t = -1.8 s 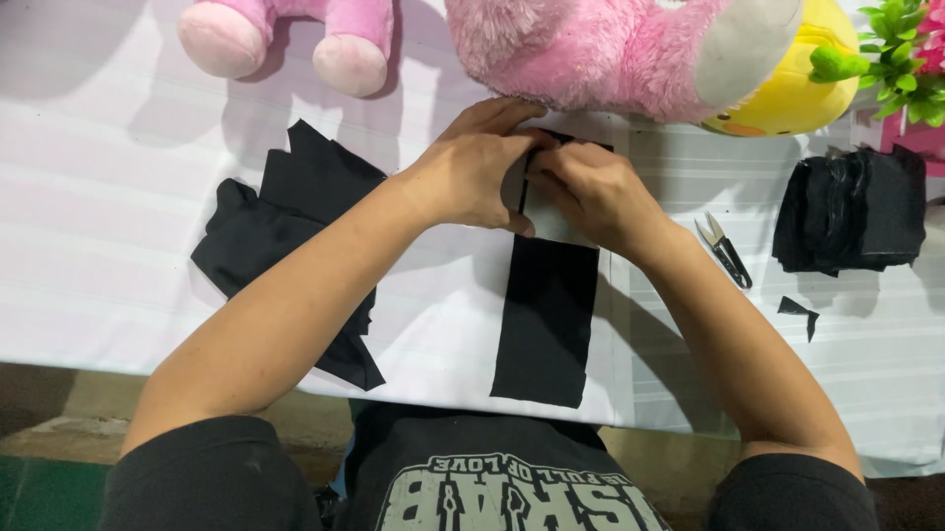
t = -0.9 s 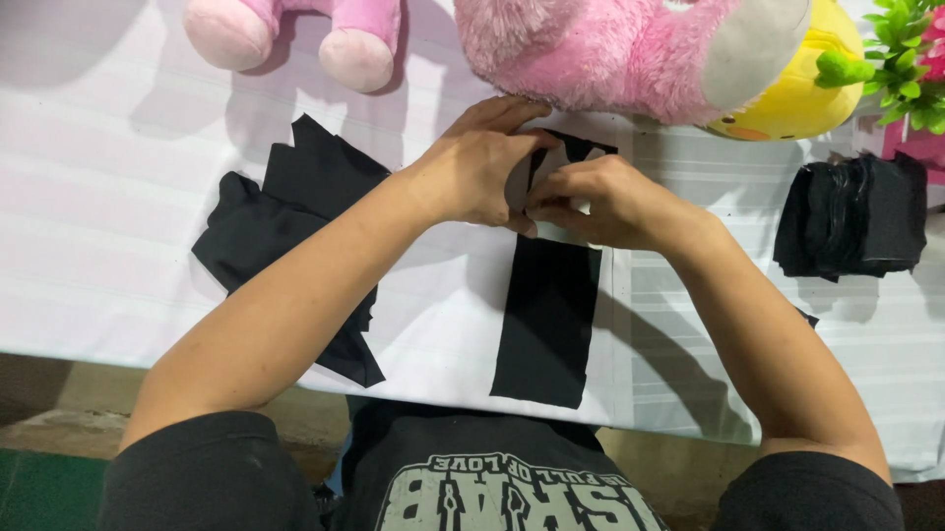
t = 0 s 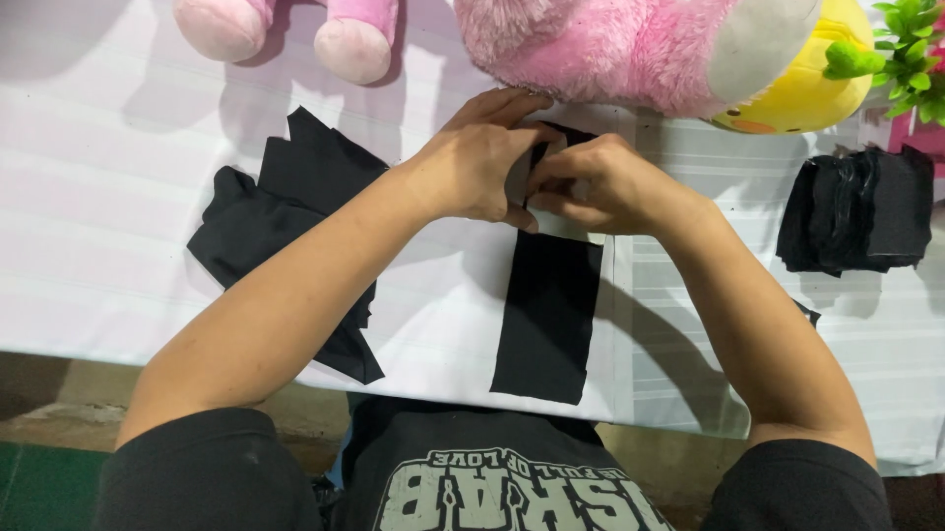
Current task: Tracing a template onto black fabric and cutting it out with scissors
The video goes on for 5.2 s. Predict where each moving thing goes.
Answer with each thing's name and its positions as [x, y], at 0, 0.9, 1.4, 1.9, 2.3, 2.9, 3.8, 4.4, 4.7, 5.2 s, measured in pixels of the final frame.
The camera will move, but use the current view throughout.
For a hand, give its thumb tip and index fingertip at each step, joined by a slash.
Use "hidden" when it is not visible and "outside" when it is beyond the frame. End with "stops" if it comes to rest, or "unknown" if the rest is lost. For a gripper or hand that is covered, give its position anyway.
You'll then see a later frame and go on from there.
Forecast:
black fabric strip: [555, 268] [555, 268] [555, 268] [555, 268] [555, 268] [555, 268] [555, 268] [553, 288] [552, 277] [554, 252]
cardboard template: [564, 199] [564, 199] [564, 199] [564, 199] [564, 199] [564, 199] [597, 213] [564, 230] [704, 197] [707, 195]
left hand: [528, 238]/[558, 145] [526, 240]/[558, 145] [536, 239]/[559, 144] [530, 239]/[557, 140] [527, 240]/[557, 139] [526, 245]/[554, 144] [636, 174]/[625, 172] [552, 155]/[548, 162] [547, 177]/[558, 141] [546, 121]/[555, 114]
right hand: [540, 204]/[534, 197] [540, 202]/[537, 192] [548, 185]/[544, 183] [539, 195]/[539, 188] [539, 189]/[539, 185] [539, 190]/[533, 182] [687, 231]/[680, 217] [585, 275]/[591, 254] [772, 224]/[760, 215] [730, 270]/[762, 246]

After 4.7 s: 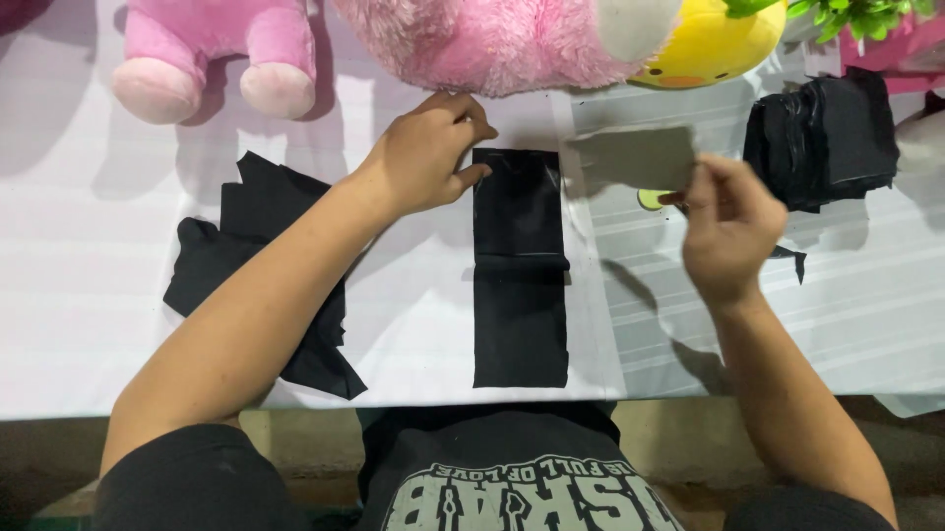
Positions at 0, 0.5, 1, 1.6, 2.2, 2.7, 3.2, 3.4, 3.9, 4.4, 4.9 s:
black fabric strip: [520, 267] [508, 241] [518, 256] [516, 278] [498, 256] [505, 219] [528, 193] [527, 187] [527, 180] [521, 181] [514, 173]
black-handled thread snips: [693, 205] [693, 205] [700, 247] [628, 304] [591, 333] [621, 154] [584, 204] [589, 182] [573, 180] [566, 188] [591, 194]
left hand: [485, 171]/[489, 135] [463, 118]/[468, 110] [502, 263]/[507, 247] [501, 187]/[494, 166] [438, 162]/[440, 145] [456, 229]/[457, 207] [498, 188]/[490, 181] [488, 180]/[491, 158] [492, 210]/[509, 192] [513, 220]/[539, 209] [493, 141]/[523, 130]
right hand: [701, 170]/[691, 165] [693, 227]/[720, 197] [715, 269]/[728, 264] [622, 328]/[612, 279] [590, 336]/[584, 322] [589, 144]/[609, 138] [551, 182]/[573, 179] [568, 154]/[569, 151] [573, 178]/[556, 141] [575, 189]/[543, 154] [565, 167]/[559, 168]

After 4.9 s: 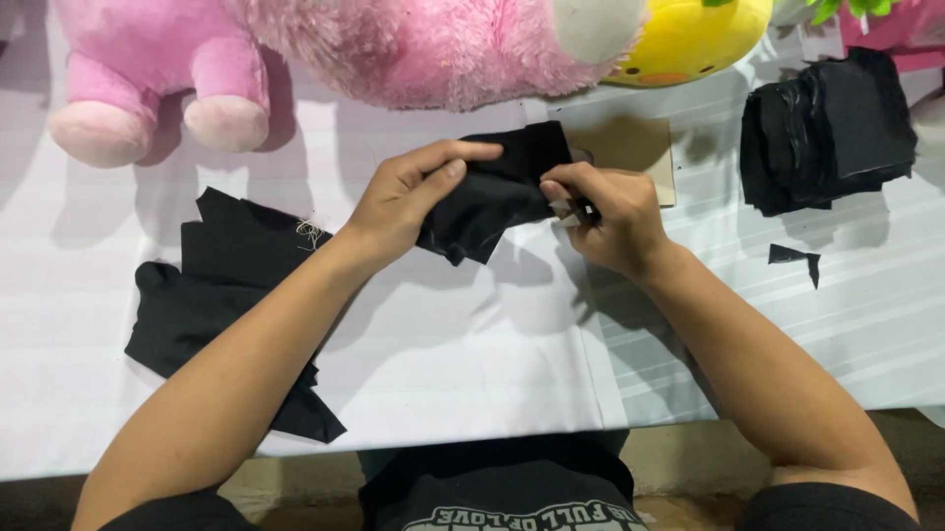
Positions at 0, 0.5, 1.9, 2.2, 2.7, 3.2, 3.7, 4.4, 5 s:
black fabric strip: [495, 192] [496, 200] [499, 193] [503, 199] [497, 200] [470, 177] [492, 181] stops
black-handled thread snips: [576, 211] [562, 222] [545, 233] [550, 239] [544, 230] [558, 213] [567, 216] [560, 221] [562, 222]
left hand: [461, 164]/[493, 149] [481, 227]/[510, 183] [488, 208]/[510, 199] [488, 206]/[513, 191] [488, 218]/[513, 195] [449, 162]/[477, 146] [483, 194]/[495, 176] [494, 212]/[519, 207] [501, 214]/[518, 203]
right hand: [546, 183]/[539, 185] [532, 213]/[520, 180] [542, 233]/[511, 177] [541, 237]/[543, 233] [541, 229]/[556, 213] [543, 189]/[551, 128] [536, 211]/[526, 200] [530, 211]/[523, 225] [528, 214]/[524, 231]

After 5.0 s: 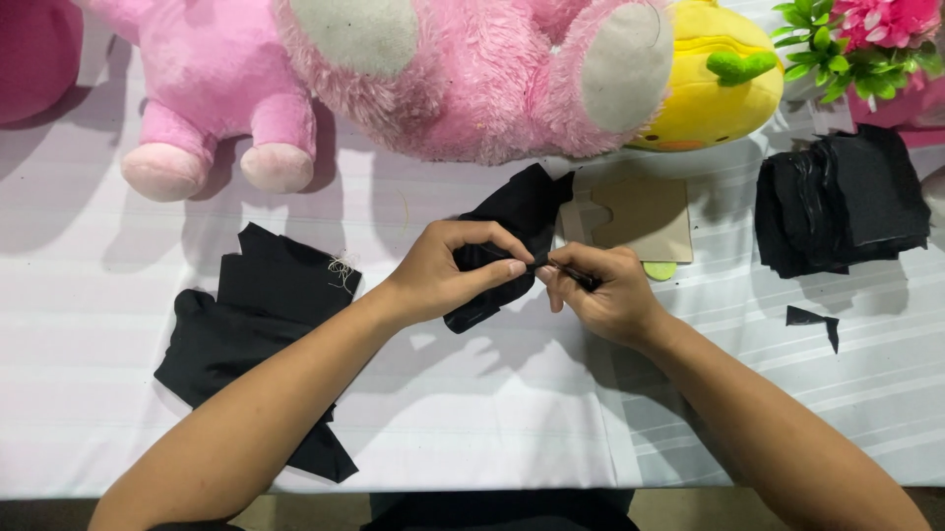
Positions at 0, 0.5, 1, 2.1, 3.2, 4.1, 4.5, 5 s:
left hand: [519, 264]/[535, 255] [518, 264]/[537, 256] [512, 259]/[534, 265] [492, 254]/[532, 260] [507, 258]/[531, 259] [504, 257]/[536, 261] stops

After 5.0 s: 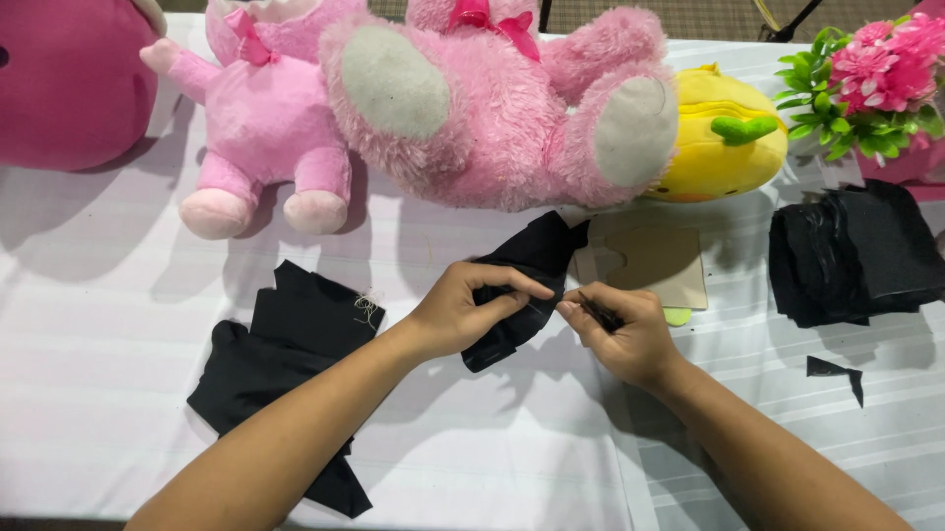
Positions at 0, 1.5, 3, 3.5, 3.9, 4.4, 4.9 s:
black-handled thread snips: [598, 313] [606, 306] [582, 315] [579, 315] [573, 312] [572, 311] [564, 316]
left hand: [522, 293]/[552, 291] [537, 316]/[554, 303] [537, 307]/[552, 274] [542, 314]/[557, 281] [544, 315]/[557, 280] [544, 315]/[556, 277] [548, 328]/[563, 283]

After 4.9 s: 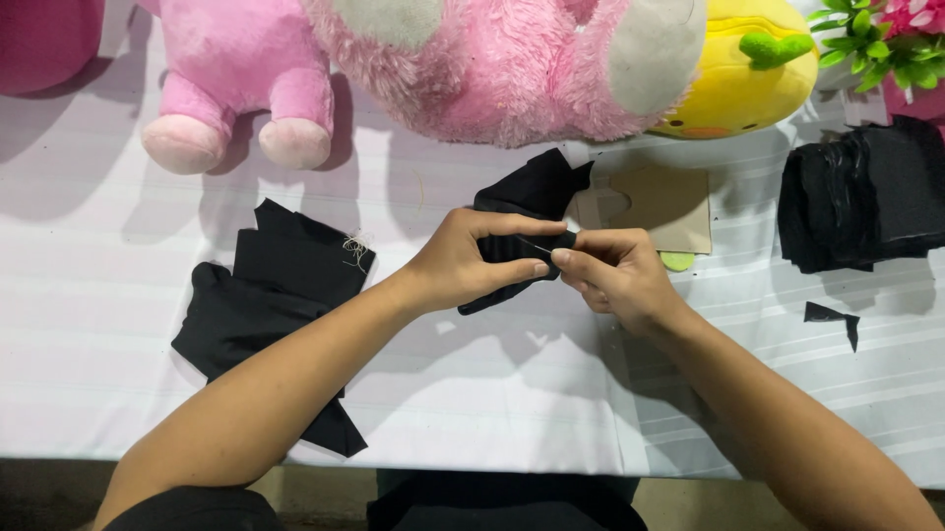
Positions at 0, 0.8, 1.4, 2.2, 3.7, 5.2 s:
black-handled thread snips: [561, 258] [559, 256] [557, 257] [566, 248] [606, 235] [565, 249]
left hand: [545, 268]/[563, 221] [547, 273]/[566, 220] [545, 279]/[567, 222] [544, 256]/[558, 203] [515, 235]/[543, 236] [523, 247]/[541, 213]
right hand: [565, 256]/[558, 267] [558, 256]/[551, 265] [556, 256]/[558, 275] [561, 255]/[567, 265] [581, 219]/[580, 224] [573, 242]/[553, 249]

